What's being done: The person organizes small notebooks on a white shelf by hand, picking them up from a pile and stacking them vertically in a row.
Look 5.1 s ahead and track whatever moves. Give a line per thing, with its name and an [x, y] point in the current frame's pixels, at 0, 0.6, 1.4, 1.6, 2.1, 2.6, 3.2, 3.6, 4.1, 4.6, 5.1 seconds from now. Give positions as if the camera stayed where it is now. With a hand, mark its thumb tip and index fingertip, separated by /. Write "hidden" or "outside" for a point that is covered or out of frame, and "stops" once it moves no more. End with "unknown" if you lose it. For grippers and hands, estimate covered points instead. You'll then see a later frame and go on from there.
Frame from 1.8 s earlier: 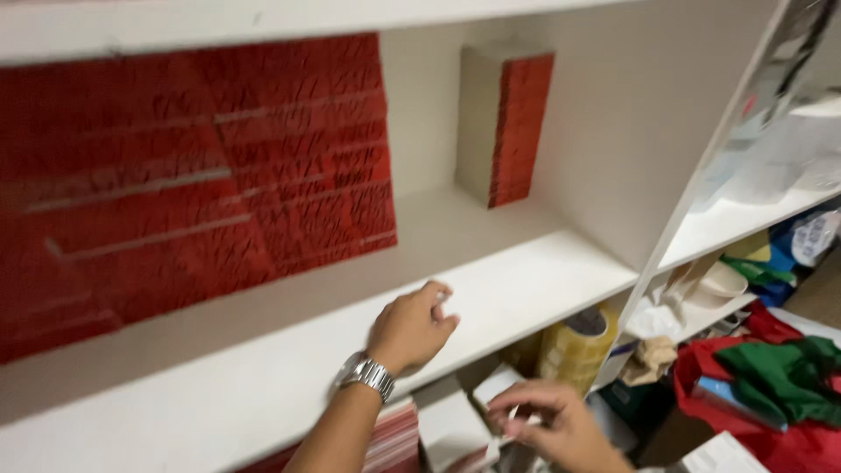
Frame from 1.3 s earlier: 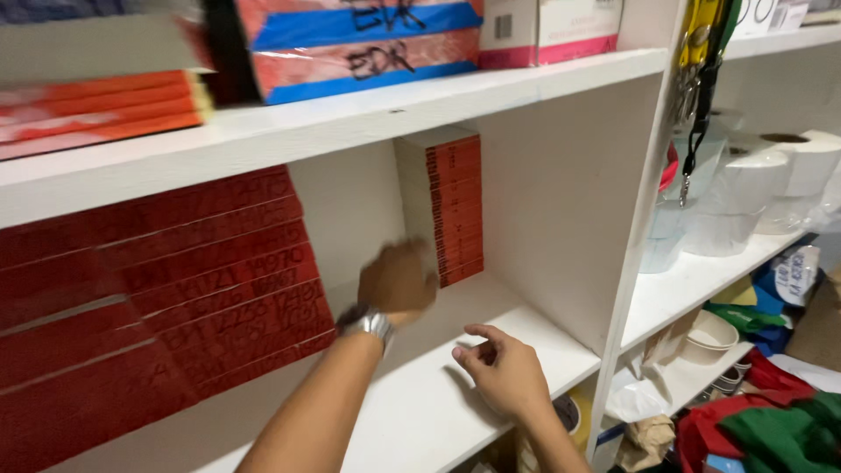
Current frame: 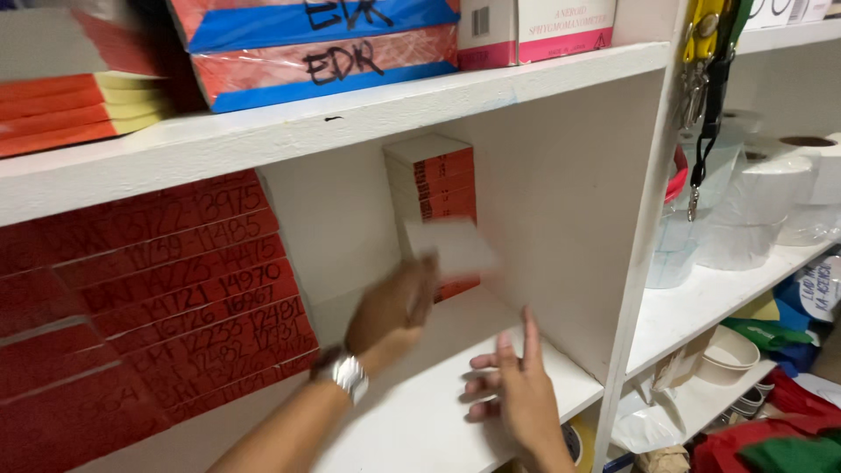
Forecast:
small white notebook with red spine: [452, 247] [467, 356] [468, 351] [466, 351] [473, 363] [386, 359] [387, 409] [382, 421] hidden hidden hidden
small white notebook with red spine: [428, 147] [428, 147] [435, 152] [437, 157] [456, 385] [386, 419] [378, 453] [372, 463] outside outside outside
left hand: [433, 296]/[441, 262] [423, 372]/[442, 344] [413, 185]/[426, 169] [417, 185]/[433, 176] [448, 408]/[462, 390] [371, 422]/[374, 399] [353, 463]/[360, 425] outside/[359, 437] outside/[343, 433] outside/[352, 431] outside/[355, 429]
right hand: [504, 342]/[530, 317] [477, 378]/[477, 370] [486, 359]/[476, 367] [484, 360]/[476, 367] [489, 360]/[486, 372] [433, 409]/[448, 373] [412, 433]/[429, 400] [414, 445]/[413, 368] outside outside outside

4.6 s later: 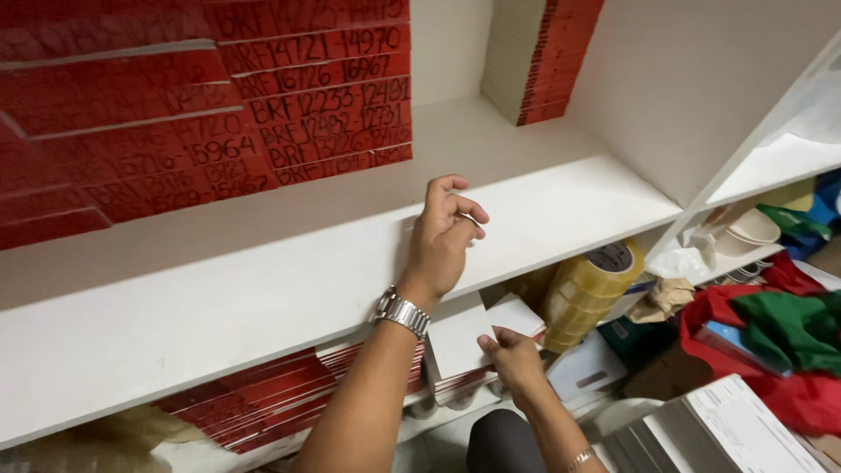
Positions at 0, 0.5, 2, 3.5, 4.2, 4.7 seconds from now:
small white notebook with red spine: outside outside outside outside [482, 152] [484, 154]
left hand: [470, 233]/[469, 197] [473, 233]/[472, 196] [507, 226]/[490, 202] [503, 174]/[496, 168] [471, 161]/[479, 148] [472, 158]/[475, 151]
right hand: [482, 344]/[479, 345] [472, 348]/[477, 345] [531, 318]/[532, 297] outside [515, 137]/[514, 139] outside

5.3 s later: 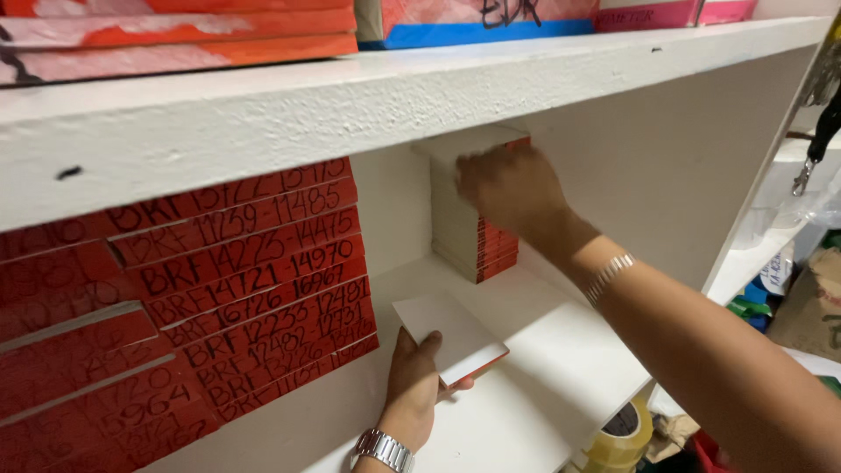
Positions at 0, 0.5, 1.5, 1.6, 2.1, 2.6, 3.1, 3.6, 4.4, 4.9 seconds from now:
small white notebook with red spine: [449, 336] [447, 367] hidden hidden hidden hidden hidden hidden hidden hidden
small white notebook with red spine: [463, 152] [435, 312] [485, 356] [479, 351] outside outside outside outside stops
left hand: [437, 343]/[438, 333] [431, 332]/[425, 307] [454, 368]/[433, 333] [457, 364]/[445, 331] [456, 381]/[465, 345] [455, 386]/[464, 343] [451, 389]/[463, 340] [455, 389]/[466, 338] [461, 392]/[470, 339] [464, 391]/[469, 338]
right hand: [474, 177]/[481, 197] [463, 375]/[480, 351] [505, 350]/[501, 318] [506, 350]/[499, 326] outside outside outside outside outside outside

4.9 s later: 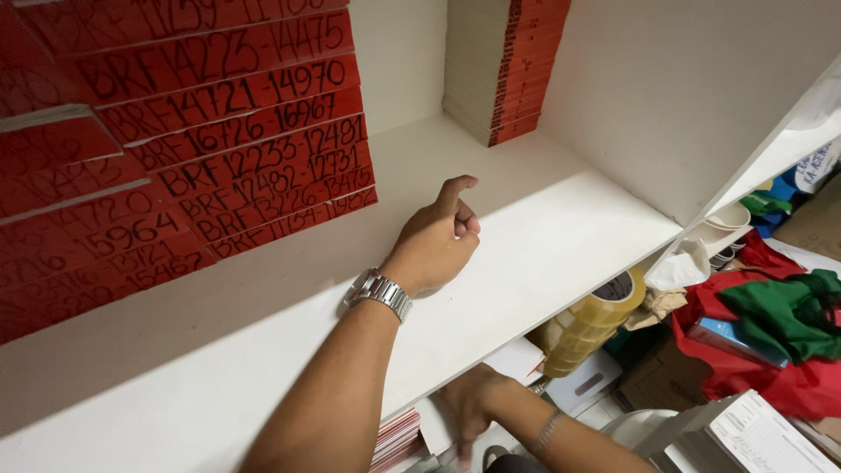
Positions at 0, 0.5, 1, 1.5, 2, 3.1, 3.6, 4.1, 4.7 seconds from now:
left hand: [463, 242]/[474, 192] [479, 238]/[495, 211] outside/[403, 446] outside/[417, 436] outside/[414, 437] outside/[417, 432] outside/[418, 432] [480, 422]/[494, 412] [466, 218]/[462, 196]
right hand: outside/[447, 398] [476, 465]/[501, 407] [497, 466]/[498, 395] [487, 462]/[488, 390] [485, 465]/[488, 393] [478, 435]/[485, 390] [479, 434]/[485, 394] [569, 405]/[578, 370] [524, 83]/outside

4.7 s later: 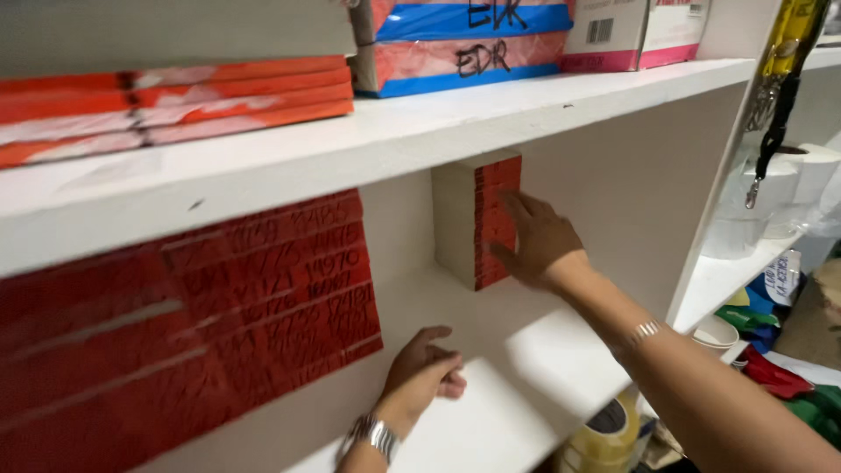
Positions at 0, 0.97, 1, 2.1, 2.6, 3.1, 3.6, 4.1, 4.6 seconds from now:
small white notebook with red spine: [478, 159] [460, 171] [460, 174] [438, 331] [439, 332] [447, 359] hidden hidden hidden
small white notebook with red spine: hidden hidden hidden [470, 164] [457, 209] [443, 315] [468, 343] [469, 351] outside
left hand: [463, 363]/[458, 343] [452, 338]/[451, 323] [451, 334]/[451, 322] [442, 342]/[432, 344] [420, 327]/[440, 330] [430, 330]/[427, 305] [450, 353]/[440, 330] [442, 367]/[445, 340] [452, 371]/[450, 341]
right hand: [495, 255]/[498, 200] [472, 188]/[478, 199] [470, 192]/[474, 199] [480, 185]/[476, 180] [465, 250]/[454, 241] [471, 341]/[492, 288] [494, 355]/[497, 305] [490, 356]/[477, 324] outside/[630, 468]

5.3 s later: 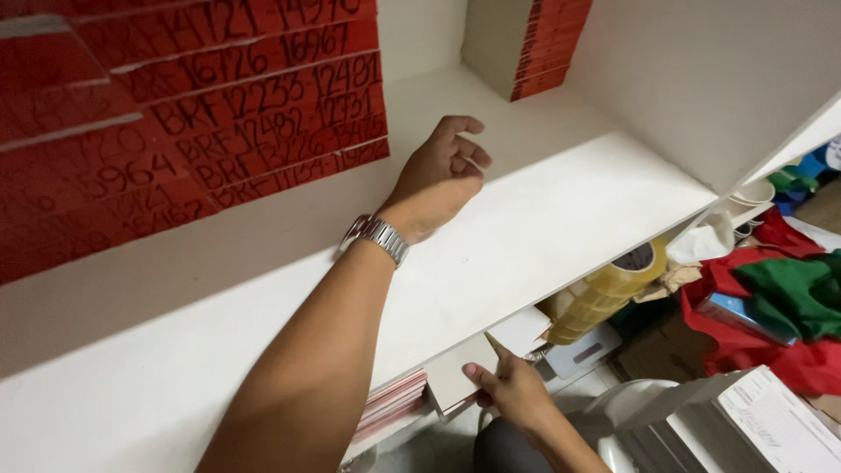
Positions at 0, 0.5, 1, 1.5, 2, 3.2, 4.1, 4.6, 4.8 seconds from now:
small white notebook with red spine: outside outside outside outside outside [460, 107] [469, 128] [467, 132] [455, 176]
small white notebook with red spine: hidden hidden hidden hidden hidden outside outside outside [476, 134]
left hand: [473, 185]/[484, 142] [481, 187]/[486, 140] [481, 188]/[488, 140] [491, 187]/[495, 140] [496, 187]/[497, 140] [456, 155]/[454, 154] [456, 147]/[455, 152] [449, 139]/[467, 146] [428, 108]/[434, 130]
right hand: [468, 372]/[479, 343] [467, 375]/[489, 346] [468, 374]/[490, 342] [563, 425]/[531, 405] [584, 1]/outside [459, 188]/[452, 174] outside outside [514, 177]/[512, 190]

